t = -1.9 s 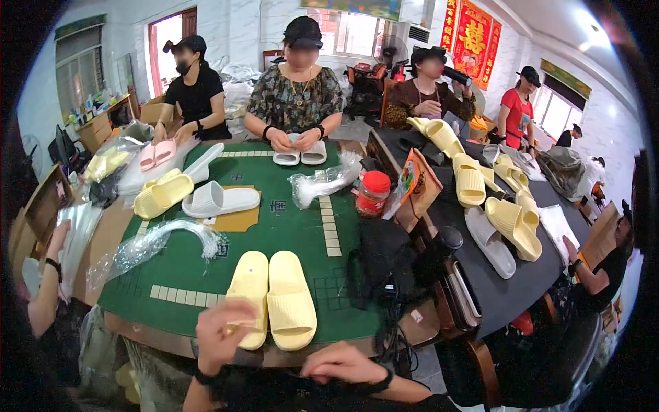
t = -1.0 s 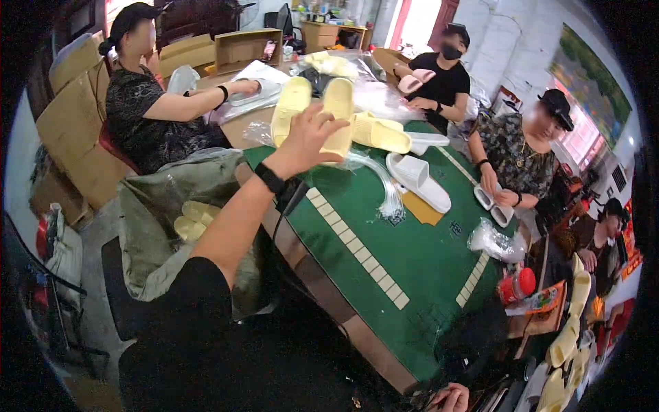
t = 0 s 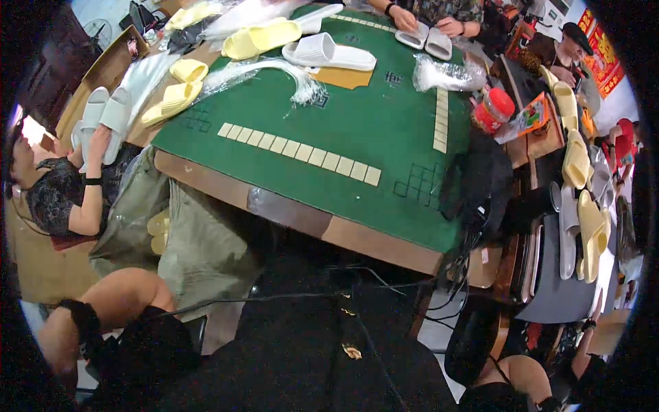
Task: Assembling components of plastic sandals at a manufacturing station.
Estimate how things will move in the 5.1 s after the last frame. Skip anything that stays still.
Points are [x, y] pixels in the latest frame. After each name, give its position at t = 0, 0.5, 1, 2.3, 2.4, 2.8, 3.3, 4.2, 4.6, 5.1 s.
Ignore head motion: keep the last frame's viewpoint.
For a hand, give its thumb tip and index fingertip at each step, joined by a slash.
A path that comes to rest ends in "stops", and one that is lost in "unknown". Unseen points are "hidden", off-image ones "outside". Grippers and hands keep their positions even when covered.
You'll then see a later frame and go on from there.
yellow slide sandal: [591, 235] [591, 235] [591, 235] [591, 235] [591, 235] [591, 235] [591, 235] [588, 221] hidden [346, 139]
yellow slide sandal: [602, 229] [602, 229] [602, 229] [602, 229] [602, 229] [602, 229] [602, 229] [596, 214] [626, 129] [427, 151]
right hand: [547, 384]/[543, 384] [479, 254]/[482, 236] [434, 234]/[426, 240] [459, 249]/[448, 263] [471, 257]/[457, 268] [564, 242]/[551, 249] [585, 297]/[578, 293] [584, 232]/[578, 229] [632, 184]/[625, 184] [426, 174]/[431, 186]

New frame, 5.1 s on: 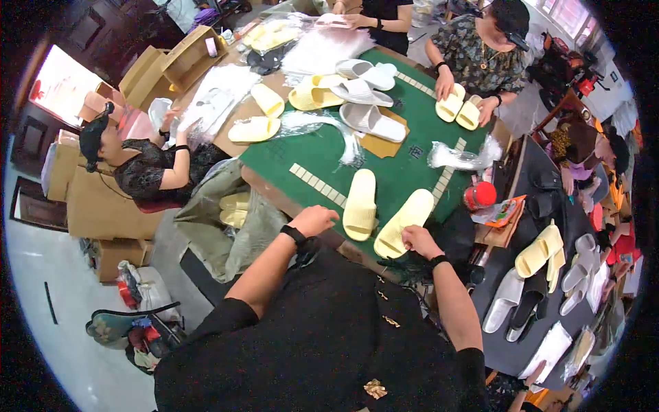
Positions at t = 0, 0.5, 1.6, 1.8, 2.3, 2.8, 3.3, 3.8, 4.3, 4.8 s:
left hand: [332, 224]/[335, 218] [354, 213]/[367, 198] [377, 203]/[374, 205] [379, 205]/[380, 196] [380, 213]/[380, 215] [375, 200]/[380, 202] [340, 210]/[344, 203] [307, 223]/[311, 221] [310, 230]/[314, 228] [314, 231]/[318, 229]
right hand: [404, 234]/[405, 241] [415, 218]/[411, 227] [408, 201]/[407, 208] [406, 206]/[405, 211] [391, 225]/[393, 228] [407, 203]/[407, 204] [417, 185]/[415, 186] [416, 177]/[414, 178] stops

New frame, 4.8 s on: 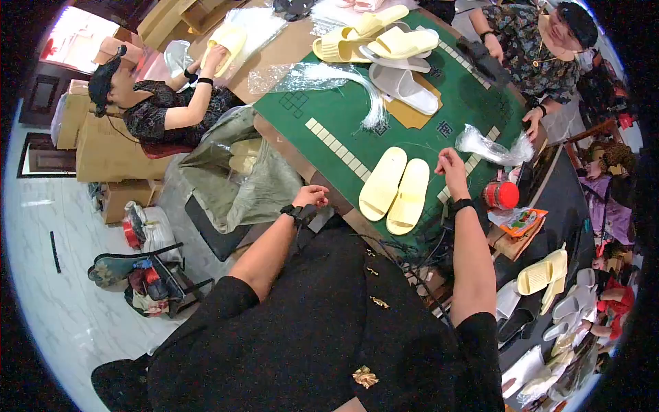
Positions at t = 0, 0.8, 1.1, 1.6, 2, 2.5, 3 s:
left hand: [323, 193]/[327, 190] [329, 194]/[333, 192] [329, 194]/[333, 193] [333, 194]/[337, 193] [332, 194]/[337, 194] [335, 195]/[339, 194] [340, 198]/[343, 197]
right hand: [441, 156]/[439, 157] [439, 158]/[437, 158] [437, 161]/[434, 161] [436, 161]/[434, 161] [438, 154]/[437, 154] [439, 157]/[437, 157] [421, 182]/[420, 183]

